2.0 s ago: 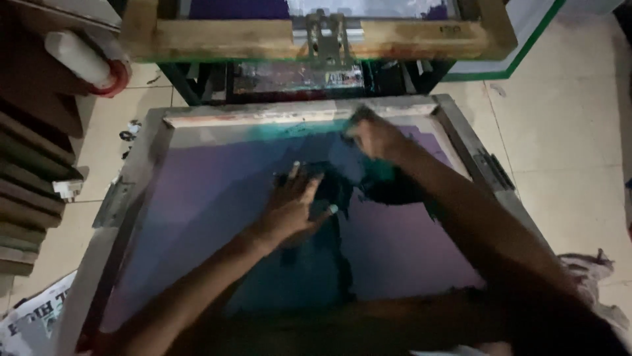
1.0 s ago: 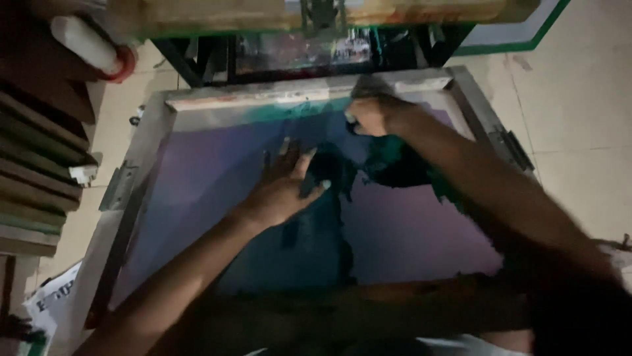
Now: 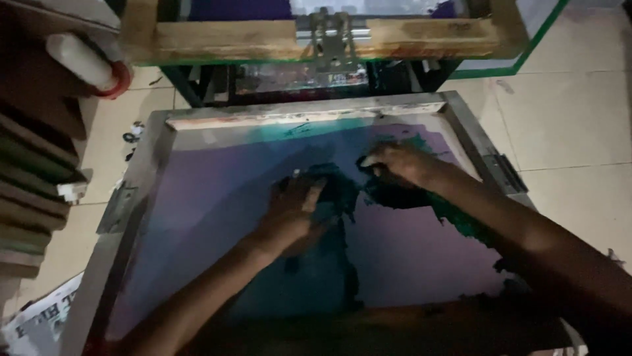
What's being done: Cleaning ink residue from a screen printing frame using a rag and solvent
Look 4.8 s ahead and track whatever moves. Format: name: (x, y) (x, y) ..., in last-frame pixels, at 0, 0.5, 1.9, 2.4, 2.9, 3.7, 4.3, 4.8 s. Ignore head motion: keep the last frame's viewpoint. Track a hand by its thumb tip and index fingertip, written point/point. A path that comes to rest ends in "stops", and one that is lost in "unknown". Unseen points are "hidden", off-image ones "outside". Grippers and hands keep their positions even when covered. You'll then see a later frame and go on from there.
dark ink-stained rag: (365, 164) (352, 153) (340, 159) (345, 158) (347, 157) (364, 122) (367, 135) (367, 163)
left hand: (330, 226)/(327, 184) (320, 225)/(320, 187) (326, 228)/(323, 188) (319, 231)/(326, 185) (325, 220)/(322, 184) (327, 218)/(326, 176) (337, 201)/(324, 159) (326, 213)/(320, 174)
right hand: (382, 148)/(365, 151) (352, 158)/(351, 146) (347, 156)/(339, 154) (350, 160)/(347, 156) (343, 165)/(346, 166) (355, 135)/(363, 134) (361, 145)/(367, 150) (370, 154)/(367, 157)

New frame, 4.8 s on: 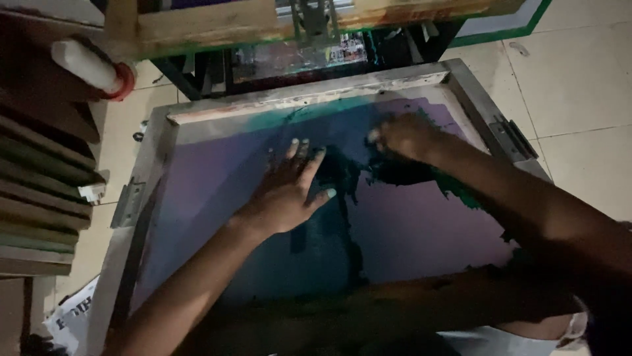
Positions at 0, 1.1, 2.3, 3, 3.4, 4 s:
dark ink-stained rag: (373, 141) (373, 137) (353, 146) (395, 111) (379, 144) (341, 156)
left hand: (330, 194)/(322, 155) (339, 194)/(334, 161) (345, 189)/(337, 153) (339, 190)/(328, 154) (337, 174)/(323, 147) (325, 162)/(321, 153)
right hand: (376, 132)/(373, 135) (368, 142)/(367, 142) (360, 140)/(365, 152) (398, 101)/(408, 118) (372, 132)/(366, 138) (357, 140)/(357, 128)

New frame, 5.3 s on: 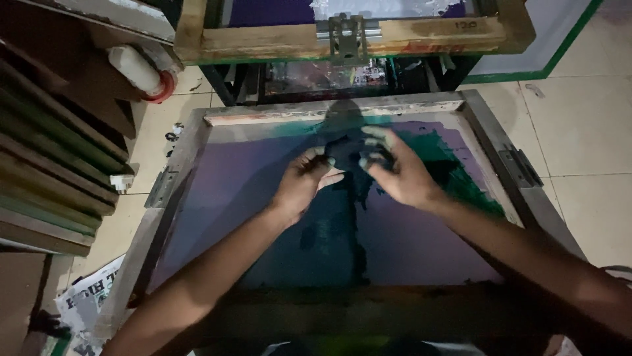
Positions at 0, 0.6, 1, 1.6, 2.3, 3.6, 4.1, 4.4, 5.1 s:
dark ink-stained rag: (346, 155) (341, 159) (347, 159) (339, 171) (340, 170) (351, 172) (376, 112) (372, 148) (376, 137)
left hand: (332, 160)/(337, 150) (330, 161)/(330, 140) (347, 172)/(344, 152) (344, 174)/(343, 164) (336, 164)/(345, 171) (333, 170)/(335, 161) (346, 190)/(343, 175) (348, 194)/(348, 179) (349, 200)/(348, 183)
right hand: (370, 160)/(364, 130) (357, 170)/(349, 155) (359, 160)/(359, 144) (352, 174)/(349, 163) (353, 184)/(336, 162) (358, 163)/(361, 157) (385, 133)/(386, 140) (378, 153)/(389, 162) (372, 141)/(383, 138)

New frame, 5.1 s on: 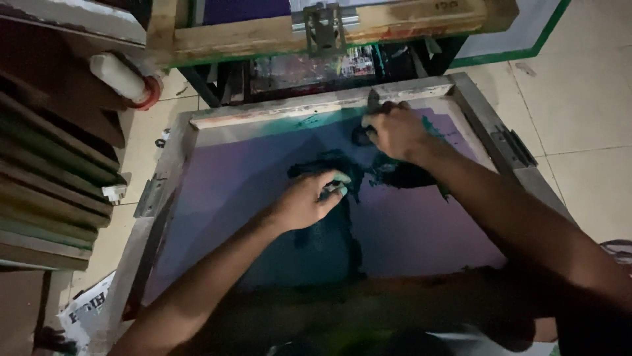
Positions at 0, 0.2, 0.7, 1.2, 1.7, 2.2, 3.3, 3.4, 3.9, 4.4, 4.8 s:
dark ink-stained rag: (367, 129) (369, 126) (360, 148) (355, 145) (355, 142) (332, 117) (336, 122) (347, 139) (336, 115) (355, 130) (328, 121)
left hand: (343, 195)/(341, 178) (341, 193)/(340, 176) (338, 188)/(337, 175) (336, 196)/(334, 181) (334, 190)/(332, 174) (331, 190)/(329, 175) (328, 194)/(324, 177) (330, 190)/(328, 172) (329, 198)/(328, 177) (327, 201)/(327, 180) (324, 198)/(323, 172)
right hand: (364, 133)/(375, 129) (367, 134)/(370, 131) (367, 155)/(364, 150) (364, 155)/(361, 152) (356, 149)/(362, 154) (341, 122)/(333, 125) (327, 119)/(336, 133) (341, 135)/(348, 146) (333, 121)/(340, 130) (352, 133)/(348, 126) (328, 127)/(331, 126)

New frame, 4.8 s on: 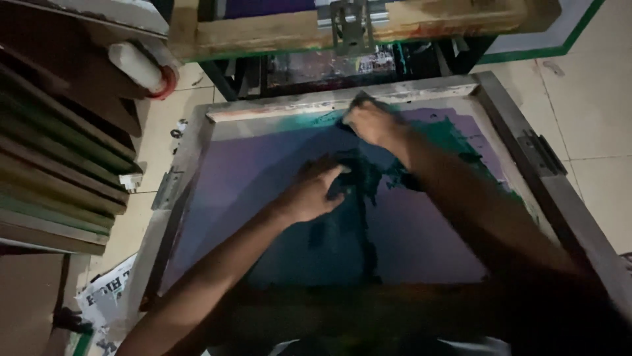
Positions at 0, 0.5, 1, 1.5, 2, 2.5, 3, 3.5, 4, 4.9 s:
dark ink-stained rag: (350, 115) (371, 141) (367, 141) (367, 107) (357, 109) (378, 132) (386, 135) (400, 148) (367, 163) (363, 156)
left hand: (346, 195)/(346, 168) (346, 196)/(347, 166) (341, 199)/(344, 167) (353, 185)/(347, 156) (353, 178)/(340, 147) (352, 177)/(336, 150) (348, 177)/(335, 148) (361, 165)/(347, 147) (358, 164)/(351, 156) (353, 156)/(357, 151)
right hand: (350, 121)/(352, 120) (365, 143)/(365, 137) (364, 141)/(368, 147) (365, 124)/(360, 117) (352, 126)/(347, 118) (375, 136)/(368, 133) (383, 142)/(375, 137) (403, 135)/(396, 134) (384, 145)/(378, 141) (372, 151)/(377, 152)

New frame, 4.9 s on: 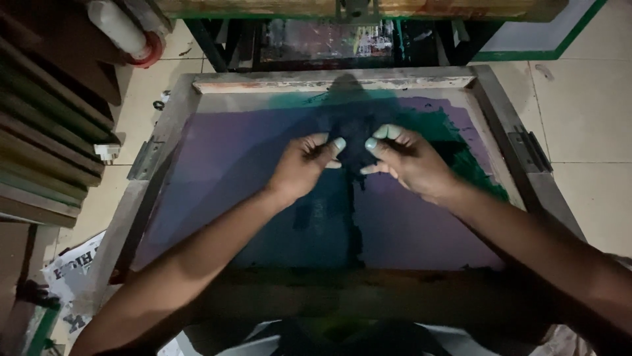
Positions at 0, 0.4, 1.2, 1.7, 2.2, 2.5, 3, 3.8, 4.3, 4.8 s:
dark ink-stained rag: (354, 144) (357, 153) (372, 130) (370, 130) (372, 102) (380, 138) (375, 136) (368, 102) (362, 111) (364, 127)
left hand: (344, 143)/(348, 139) (343, 147)/(346, 151) (336, 158)/(339, 145) (341, 162)/(338, 147) (341, 174)/(338, 150) (333, 165)/(324, 140) (334, 168)/(325, 145) (338, 171)/(330, 148) (338, 169)/(330, 134) (335, 167)/(323, 137)
right hand: (364, 140)/(369, 142) (370, 150)/(372, 161) (381, 138)/(377, 131) (365, 141)/(368, 144) (373, 124)/(372, 129) (378, 145)/(383, 161) (369, 157)/(368, 131) (356, 116)/(360, 110) (361, 115)/(350, 108) (363, 142)/(355, 126)

